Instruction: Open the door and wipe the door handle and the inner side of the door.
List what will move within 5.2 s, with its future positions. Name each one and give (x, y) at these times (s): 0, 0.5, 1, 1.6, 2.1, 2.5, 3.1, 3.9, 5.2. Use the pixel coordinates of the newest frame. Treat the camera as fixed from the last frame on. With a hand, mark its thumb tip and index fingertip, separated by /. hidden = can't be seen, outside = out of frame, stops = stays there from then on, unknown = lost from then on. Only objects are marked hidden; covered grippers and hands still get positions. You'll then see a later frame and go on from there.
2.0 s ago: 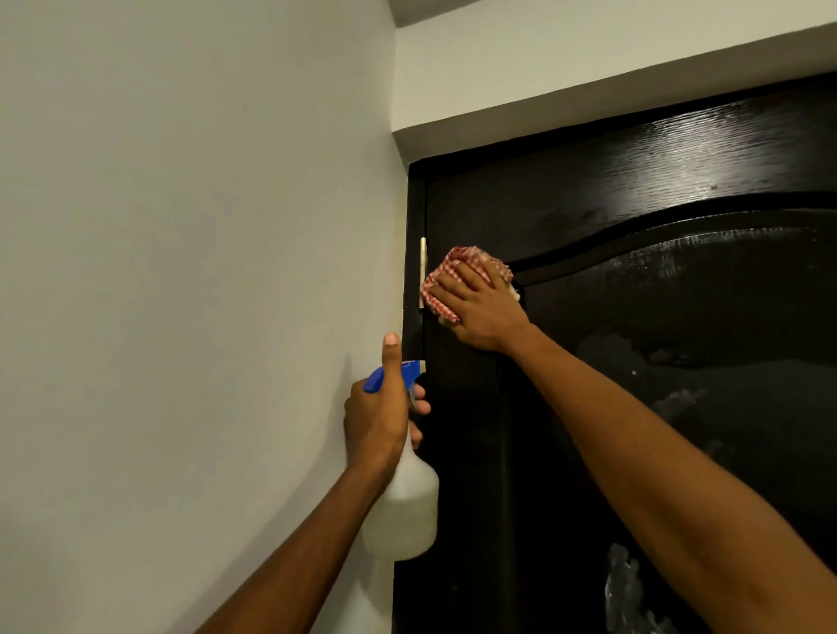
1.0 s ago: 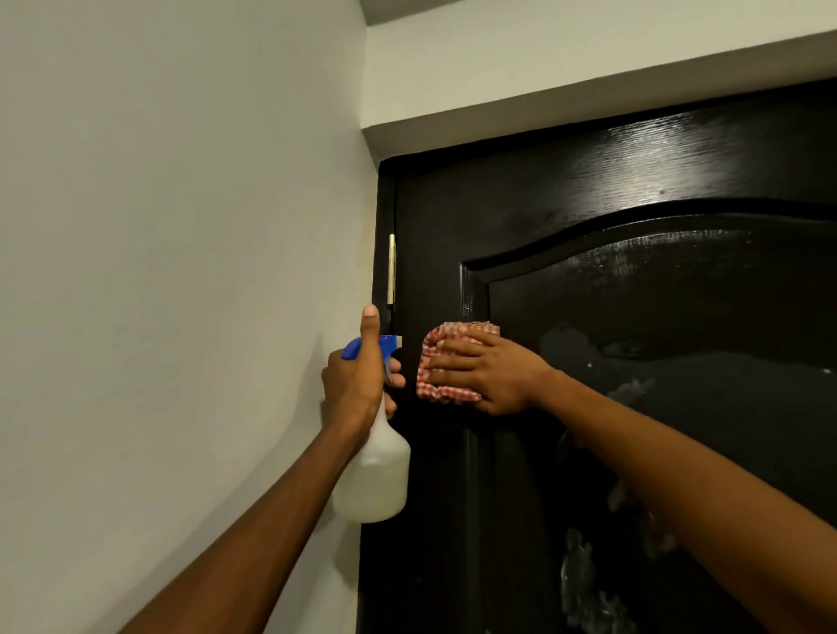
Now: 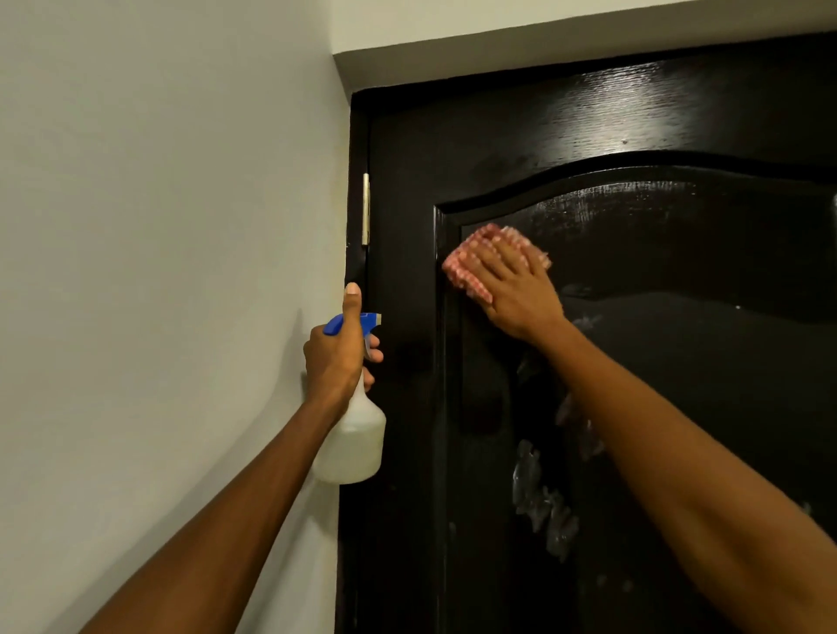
white spray bottle with blue trigger: (353, 414) (337, 525) (330, 544) (364, 482) (425, 409) (483, 417) (453, 483) (436, 528) (523, 562)
red and white checkered cloth: (494, 263) (411, 438) (383, 352) (534, 283) (637, 281) (770, 315) (526, 357) (522, 373) (673, 355)
left hand: (351, 288)/(375, 333) (322, 388)/(352, 432) (311, 407)/(346, 445) (354, 350)/(381, 396) (435, 279)/(450, 327) (489, 291)/(502, 345) (457, 347)/(466, 395) (438, 381)/(443, 423) (521, 405)/(522, 457)
right hand: (479, 296)/(469, 259) (425, 473)/(390, 453) (369, 386)/(353, 345) (511, 316)/(510, 274) (597, 304)/(611, 266) (723, 334)/(762, 291) (507, 402)/(497, 358) (499, 417)/(494, 372) (651, 393)/(649, 345)

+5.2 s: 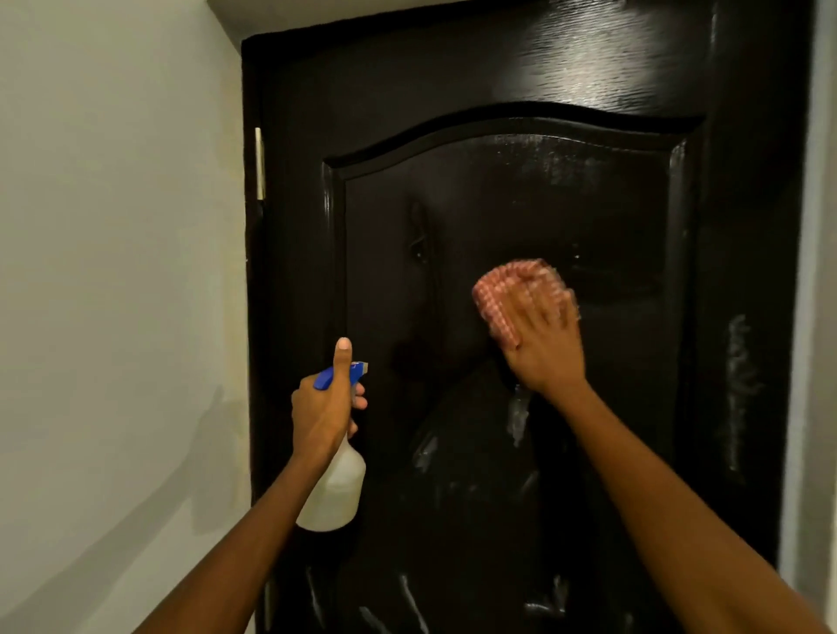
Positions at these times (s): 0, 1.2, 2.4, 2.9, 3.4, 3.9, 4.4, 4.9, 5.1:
white spray bottle with blue trigger: (336, 464) (486, 377) (601, 333) (626, 323) (618, 322) (609, 318) (603, 391) (591, 464) (603, 501)
red and white checkered cloth: (523, 301) (573, 310) (713, 248) (776, 275) (728, 229) (791, 168) (740, 343) (701, 430) (706, 487)
left hand: (344, 343)/(362, 387) (499, 249)/(508, 302) (627, 194)/(631, 258) (652, 181)/(658, 253) (632, 183)/(640, 248) (628, 182)/(634, 245) (616, 258)/(626, 316) (598, 331)/(608, 387) (612, 361)/(621, 420)
right hand: (502, 334)/(505, 291) (575, 348)/(550, 314) (680, 286)/(693, 233) (733, 291)/(775, 252) (673, 250)/(701, 199) (739, 178)/(804, 140) (681, 336)/(757, 310) (656, 446)/(687, 406) (666, 500)/(697, 461)

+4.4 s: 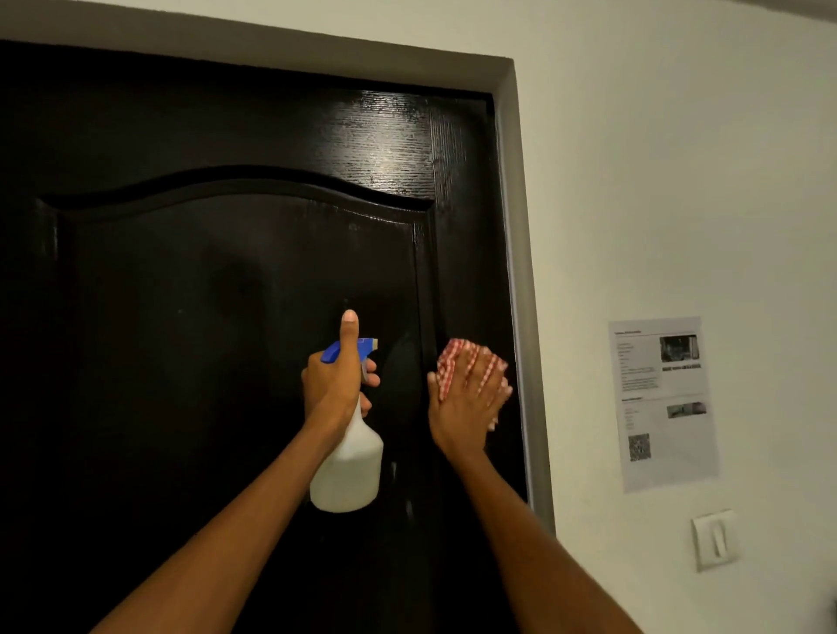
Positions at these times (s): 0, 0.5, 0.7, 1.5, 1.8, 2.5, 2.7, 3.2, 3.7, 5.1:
white spray bottle with blue trigger: (351, 442) (343, 520) (349, 558) (352, 582) (319, 576) (267, 588) (262, 589) (251, 581) (187, 633) outside
red and white checkered cloth: (472, 378) (458, 457) (463, 508) (497, 540) (485, 450) (404, 523) (401, 522) (386, 381) (325, 510) (245, 494)
left hand: (350, 314)/(373, 365) (342, 384)/(364, 435) (352, 412)/(374, 466) (347, 442)/(370, 488) (311, 436)/(339, 480) (260, 441)/(294, 489) (258, 439)/(291, 488) (247, 434)/(277, 480) (190, 471)/(225, 520) (2, 544)/(66, 563)
right hand: (433, 376)/(480, 350) (425, 480)/(447, 437) (435, 530)/(456, 486) (485, 514)/(522, 534) (459, 427)/(494, 432) (360, 578)/(382, 505) (358, 562)/(378, 501) (346, 395)/(365, 358) (312, 548)/(291, 509) (190, 544)/(211, 482)

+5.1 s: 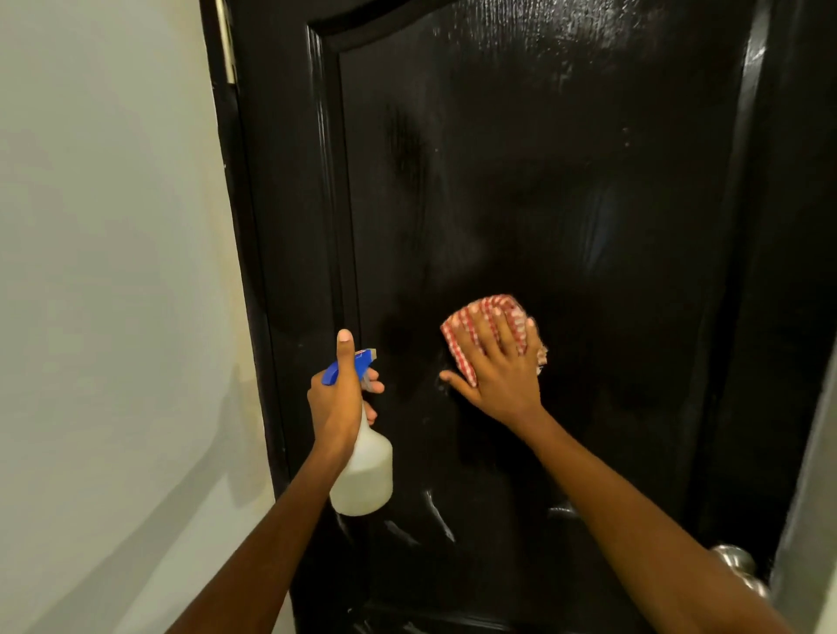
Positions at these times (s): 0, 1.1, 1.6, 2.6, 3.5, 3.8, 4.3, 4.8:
white spray bottle with blue trigger: (364, 450) (295, 451) (231, 485) (215, 496) (214, 486) (220, 477) (224, 475) (218, 509)
red and white checkered cloth: (493, 337) (409, 388) (377, 414) (374, 353) (366, 386) (352, 391) (304, 345) (314, 381)
left hand: (343, 338)/(373, 363) (280, 348)/(316, 366) (210, 377)/(253, 403) (194, 384)/(243, 413) (197, 379)/(243, 406) (204, 369)/(247, 401) (202, 375)/(245, 400) (200, 405)/(242, 428)
right hand: (449, 370)/(462, 323) (384, 419)/(376, 379) (378, 439)/(342, 415) (353, 392)/(343, 349) (353, 418)/(329, 395) (351, 414)/(316, 396) (289, 377)/(264, 344) (304, 410)/(282, 379)

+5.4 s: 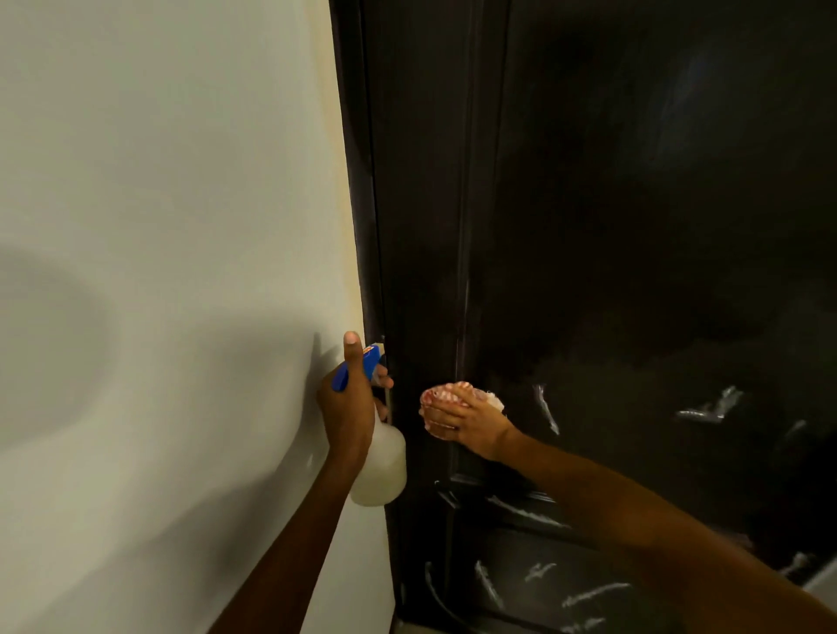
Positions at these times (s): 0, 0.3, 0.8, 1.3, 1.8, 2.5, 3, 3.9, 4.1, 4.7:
white spray bottle with blue trigger: (378, 442) (396, 438) (420, 422) (426, 400) (426, 383) (431, 467) (414, 403) (452, 473) (478, 482) (592, 452)
red and white checkered cloth: (458, 405) (479, 335) (503, 331) (556, 288) (550, 289) (519, 339) (501, 193) (617, 350) (771, 363) outside
left hand: (350, 342)/(382, 361) (373, 338)/(400, 361) (405, 320)/(428, 349) (416, 291)/(436, 335) (419, 273)/(438, 320) (428, 372)/(441, 401) (399, 308)/(420, 339) (445, 376)/(459, 401) (473, 383)/(485, 413) (604, 345)/(609, 384)
right hand: (476, 432)/(428, 422) (478, 365)/(450, 334) (494, 367)/(467, 337) (528, 317)/(525, 272) (520, 321)/(520, 275) (495, 366)/(489, 327) (468, 227)/(469, 168) (592, 376)/(591, 336) (720, 349)/(788, 349) (781, 350)/outside

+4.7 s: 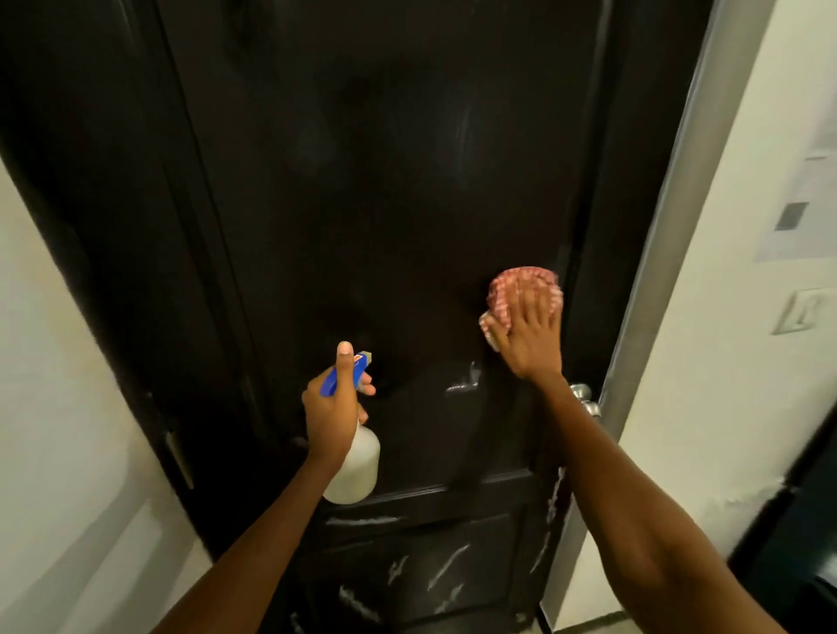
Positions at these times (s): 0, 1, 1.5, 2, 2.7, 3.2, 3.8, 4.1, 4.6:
white spray bottle with blue trigger: (353, 444) (515, 374) (527, 406) (504, 430) (442, 464) (426, 495) (410, 509) (369, 520) (365, 539)
red and white checkered cloth: (522, 302) (624, 228) (611, 337) (518, 361) (508, 377) (517, 390) (510, 396) (496, 394) (390, 433)
left hand: (342, 348)/(366, 379) (507, 279)/(517, 305) (512, 317)/(521, 349) (485, 343)/(496, 369) (424, 388)/(440, 408) (416, 436)/(431, 447) (395, 462)/(413, 464) (353, 475)/(367, 466) (353, 493)/(363, 484)
right hand: (494, 319)/(519, 281) (592, 248)/(614, 205) (586, 327)/(629, 322) (497, 393)/(504, 350) (495, 399)/(491, 371) (491, 401)/(509, 374) (482, 409)/(499, 378) (465, 404)/(487, 372) (385, 463)/(368, 439)

